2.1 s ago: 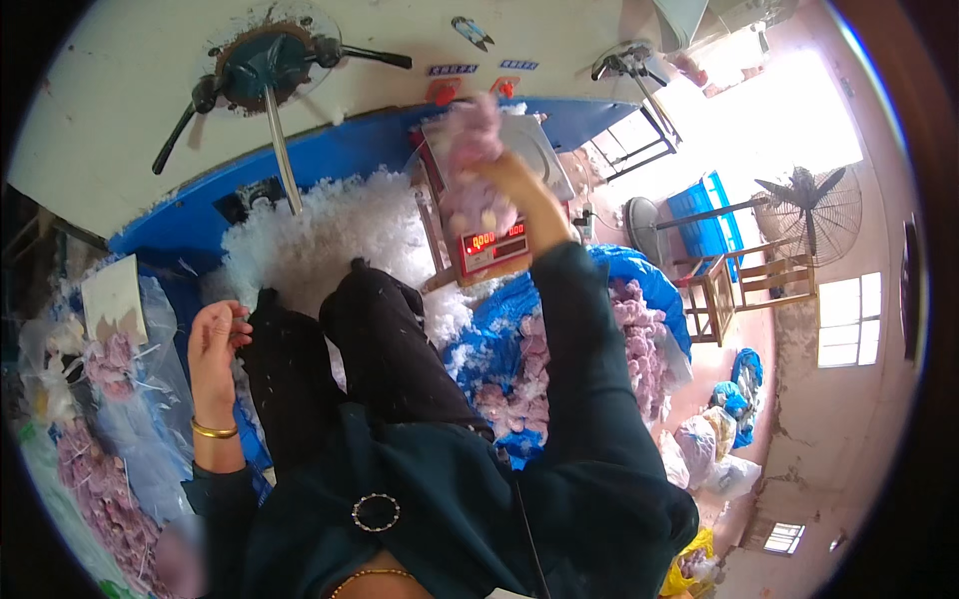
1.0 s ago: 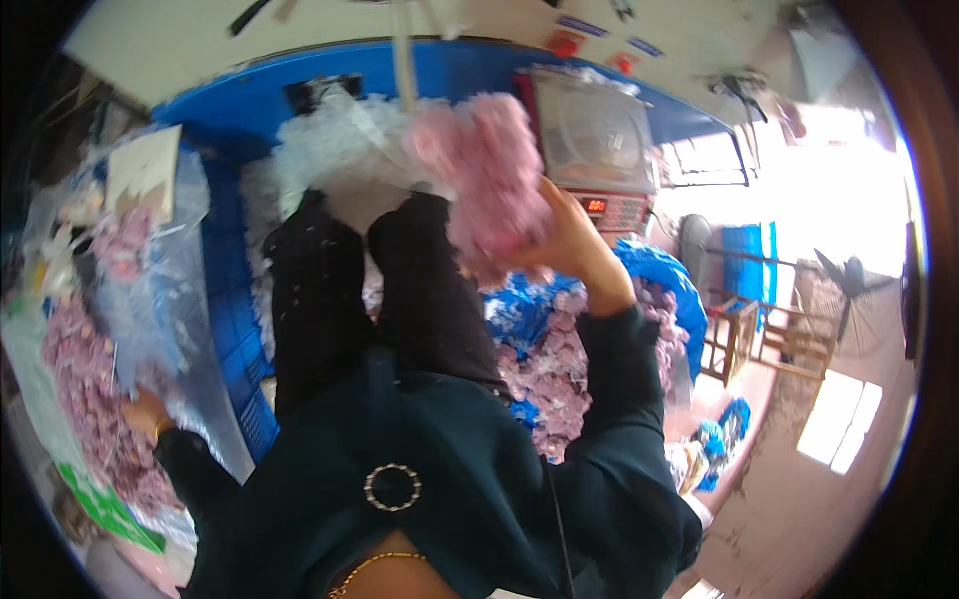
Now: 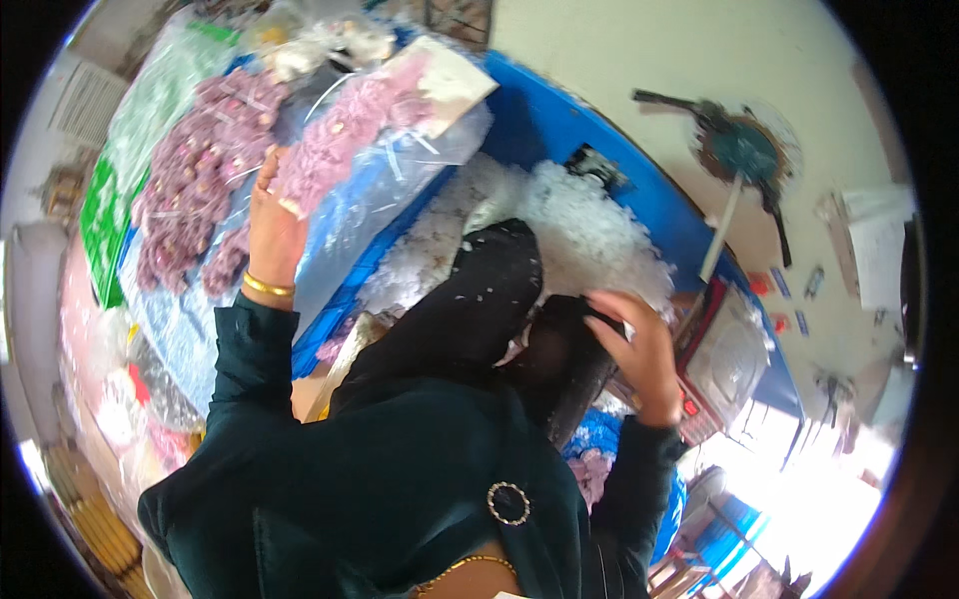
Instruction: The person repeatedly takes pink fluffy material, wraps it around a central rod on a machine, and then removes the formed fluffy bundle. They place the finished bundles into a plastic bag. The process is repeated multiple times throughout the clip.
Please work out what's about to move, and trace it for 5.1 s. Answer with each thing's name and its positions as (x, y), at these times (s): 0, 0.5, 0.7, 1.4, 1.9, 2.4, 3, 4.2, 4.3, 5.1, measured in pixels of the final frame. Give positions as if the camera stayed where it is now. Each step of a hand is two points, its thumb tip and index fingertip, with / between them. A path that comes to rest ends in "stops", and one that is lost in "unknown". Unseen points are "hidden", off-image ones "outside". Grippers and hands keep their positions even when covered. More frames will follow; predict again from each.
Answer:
pink plush bunny: (337, 138) (633, 278) (618, 281) (641, 313) (629, 340) (681, 268) (698, 236) (710, 264) (706, 269) (689, 252)
left hand: (299, 166)/(300, 137) (565, 269)/(593, 277) (612, 277)/(603, 284) (613, 267)/(627, 257) (616, 325)/(630, 309) (685, 243)/(691, 237) (702, 210)/(698, 222) (669, 288)/(677, 258) (671, 286)/(676, 262) (686, 240)/(695, 260)
right hand: (598, 325)/(599, 296) (652, 274)/(635, 281) (640, 272)/(648, 283) (606, 329)/(625, 302) (604, 348)/(625, 315) (694, 286)/(703, 276) (735, 203)/(746, 213) (729, 254)/(721, 248) (734, 270)/(719, 259) (696, 252)/(704, 267)

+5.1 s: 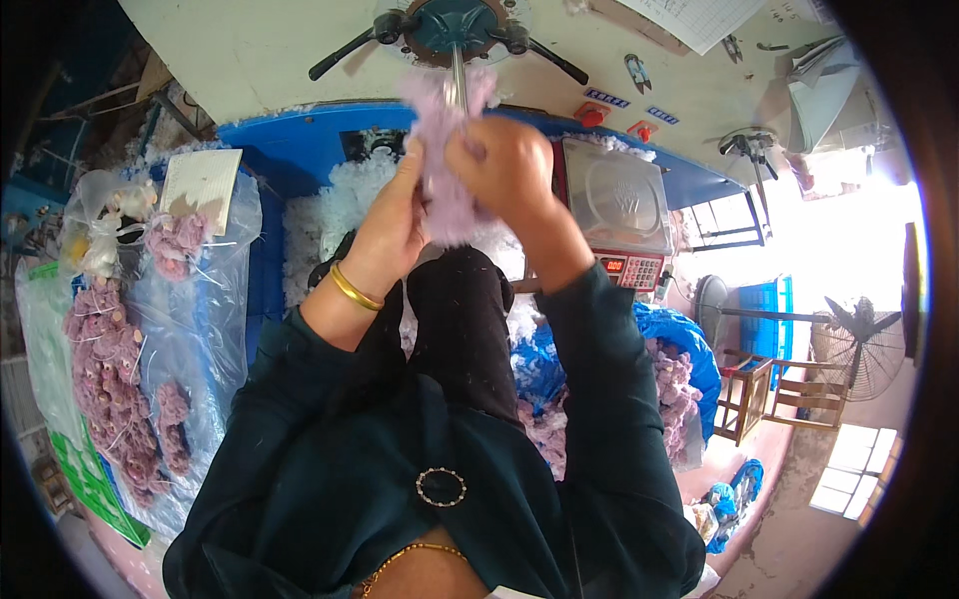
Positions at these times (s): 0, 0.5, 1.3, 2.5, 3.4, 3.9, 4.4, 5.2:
pink plush bunny: (445, 157) (447, 156) (437, 130) (441, 125) (447, 174) (478, 151) (445, 144) (585, 192)
left hand: (424, 154)/(459, 157) (455, 228)/(452, 197) (462, 174)/(465, 166) (473, 198)/(462, 158) (418, 174)/(439, 147) (462, 134)/(482, 135) (485, 184)/(461, 141) (234, 255)/(221, 240)
right hand: (452, 151)/(476, 155) (455, 139)/(474, 144) (440, 104)/(461, 114) (461, 132)/(478, 140) (465, 149)/(482, 167) (494, 144)/(494, 105) (468, 192)/(475, 123) (588, 201)/(591, 189)

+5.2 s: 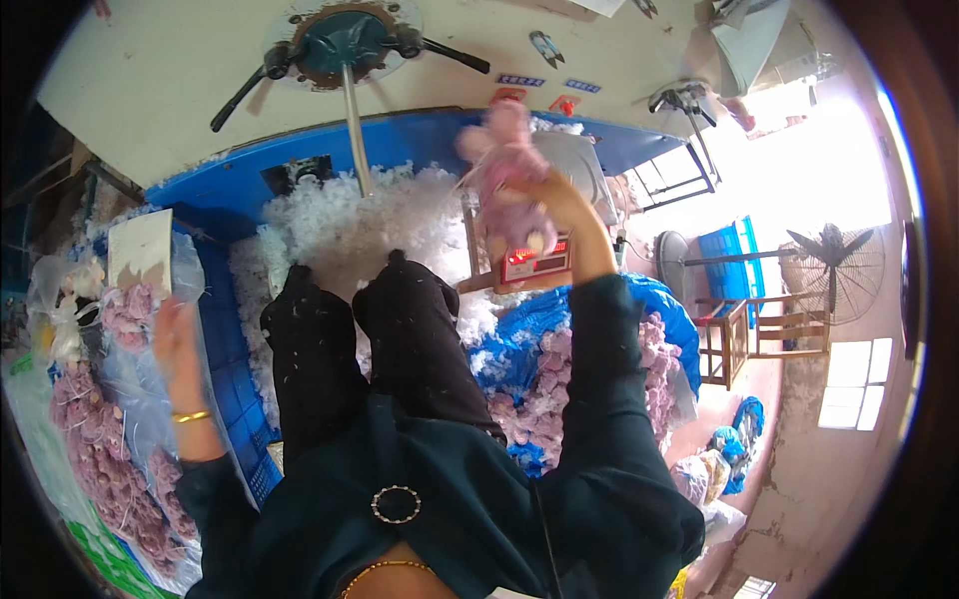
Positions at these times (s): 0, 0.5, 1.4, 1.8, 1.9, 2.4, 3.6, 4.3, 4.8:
pink plush bunny: (508, 180) (561, 186) (327, 195) (326, 170) (324, 196) hidden hidden hidden hidden
pink plush bunny: (169, 491) (169, 491) (159, 451) (156, 460) (174, 428) (404, 353) (376, 289) (407, 253) (387, 213)
left hand: (183, 320)/(169, 307) (161, 457)/(146, 461) (160, 459)/(150, 459) (134, 472)/(121, 463) (136, 446)/(115, 428) (279, 313)/(275, 277) (370, 332)/(382, 312) (368, 323)/(373, 290) (346, 203)/(350, 193)
right hand: (511, 189)/(513, 176) (608, 175)/(608, 191) (360, 255)/(384, 179) (346, 246)/(365, 187) (350, 264)/(365, 203) (494, 340)/(499, 308) (395, 310)/(387, 293) (399, 320)/(381, 265) (384, 220)/(386, 183)

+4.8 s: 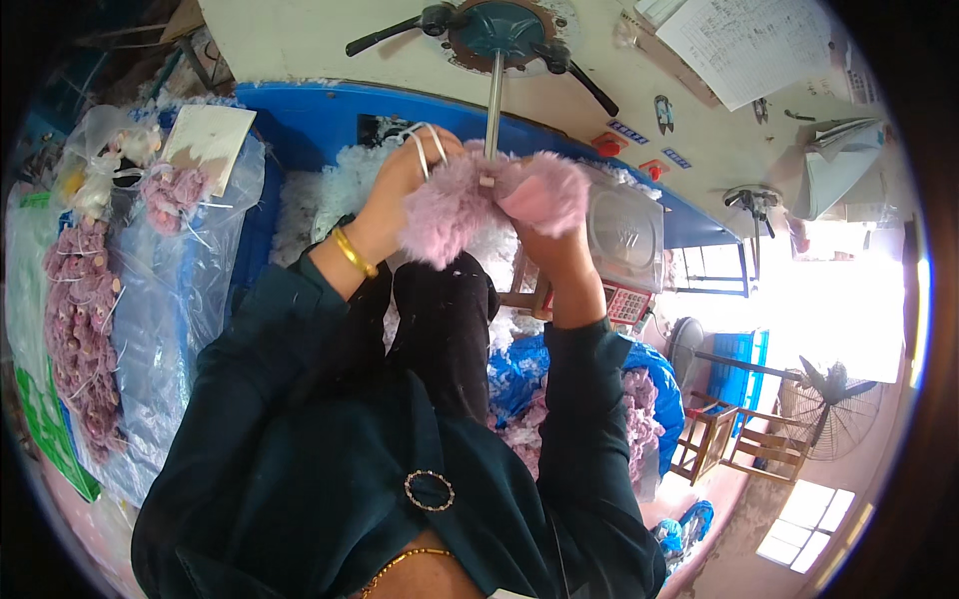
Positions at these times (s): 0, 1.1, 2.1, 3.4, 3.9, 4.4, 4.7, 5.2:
pink plush bunny: (482, 202) (495, 139) (454, 202) (468, 119) (467, 120) (468, 162) (469, 115) (462, 156)
left hand: (461, 177)/(468, 170) (459, 182)/(460, 150) (418, 190)/(436, 177) (458, 130)/(462, 148) (471, 150)/(477, 148) (464, 198)/(468, 182) (473, 185)/(472, 169) (477, 177)/(484, 153)
right hand: (489, 208)/(504, 176) (456, 152)/(487, 139) (482, 233)/(459, 223) (486, 72)/(504, 88) (481, 93)/(498, 109) (482, 156)/(505, 164) (486, 121)/(506, 131) (469, 131)/(486, 143)

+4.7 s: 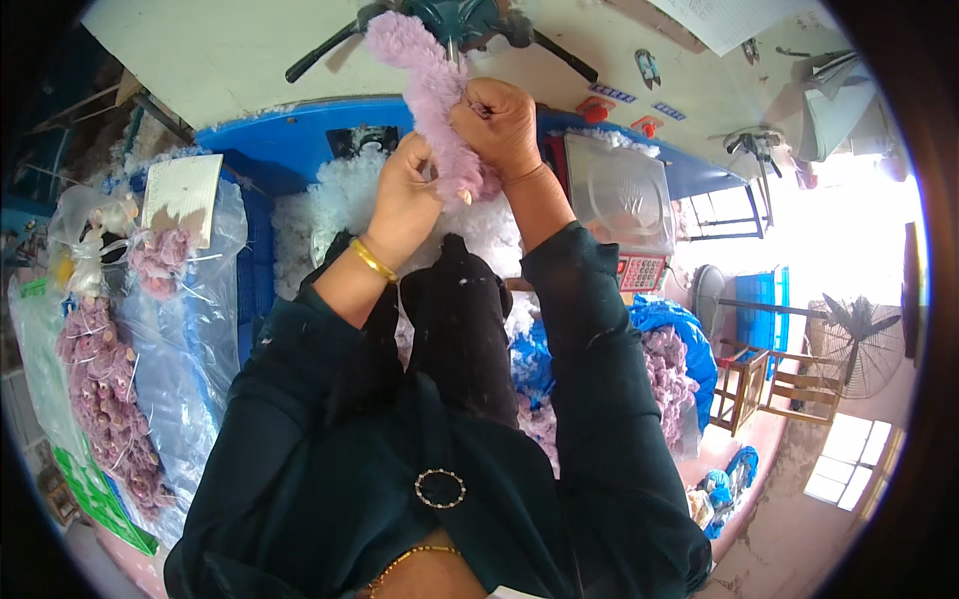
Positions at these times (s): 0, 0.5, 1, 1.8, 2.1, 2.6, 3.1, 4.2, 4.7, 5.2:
pink plush bunny: (437, 112) (437, 160) (445, 181) (448, 150) (448, 123) (507, 204) (614, 205) (505, 127) (562, 196) hidden
pile of pink plush bunny skins: (108, 404) (108, 404) (108, 404) (108, 404) (108, 404) (108, 404) (108, 404) (108, 404) (108, 404) (121, 372)
left hand: (456, 187)/(452, 171) (454, 186)/(458, 155) (409, 181)/(436, 166) (490, 212)/(471, 160) (443, 175)/(432, 135) (399, 255)/(405, 221) (273, 301)/(274, 297) (342, 304)/(334, 300) (143, 398)/(127, 405) (79, 388)/(73, 405)
right hand: (455, 118)/(479, 124) (437, 134)/(459, 142) (457, 159)/(477, 174) (468, 234)/(477, 140) (429, 204)/(475, 126) (522, 243)/(533, 194) (661, 198)/(666, 206) (473, 172)/(505, 138) (547, 246)/(564, 196) (604, 319)/(607, 287)

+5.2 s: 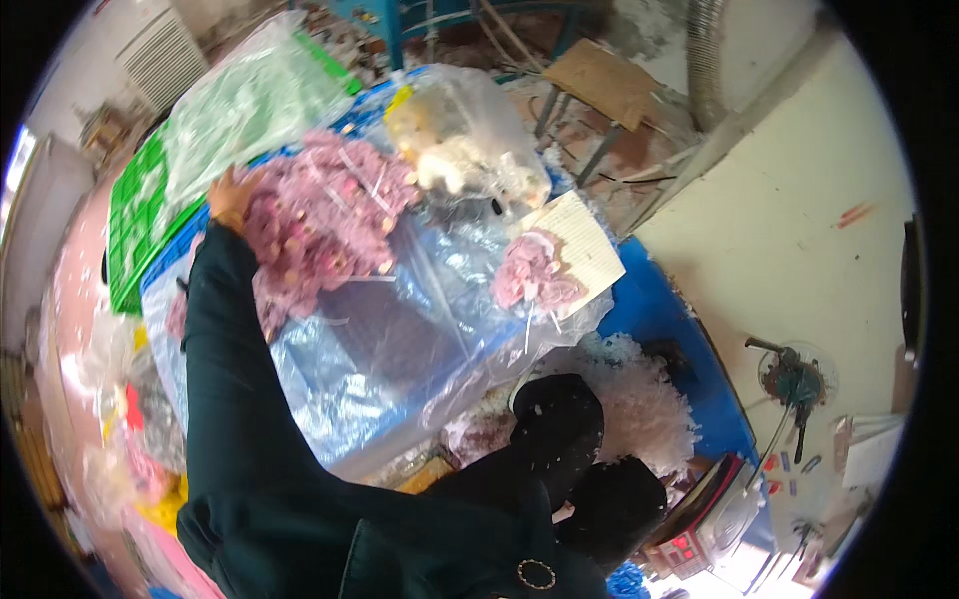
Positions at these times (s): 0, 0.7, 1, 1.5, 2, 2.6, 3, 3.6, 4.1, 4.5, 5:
pink plush bunny: hidden hidden hidden hidden hidden (335, 182) (356, 201) (682, 504) (665, 542) (715, 484) (733, 449)
pile of pink plush bunny skins: (307, 225) (314, 279) (343, 273) (322, 305) (336, 312) stops
left hand: (260, 172)/(231, 166) (315, 286)/(310, 261) (274, 204)/(254, 192) (292, 258)/(284, 247) (241, 295)/(244, 271) (365, 203)/(354, 183) (357, 210)/(343, 173) (690, 499)/(698, 489) (669, 530)/(675, 525) (724, 470)/(732, 459) (743, 434)/(738, 436)
right hand: (663, 578)/(678, 561) (658, 589)/(660, 574) (667, 581)/(666, 571) (664, 569)/(659, 564) (680, 556)/(666, 556) (656, 566)/(658, 558) (683, 523)/(685, 516) (674, 511)/(675, 475) (674, 548)/(679, 521) (727, 486)/(742, 475) (760, 431)/(766, 422)

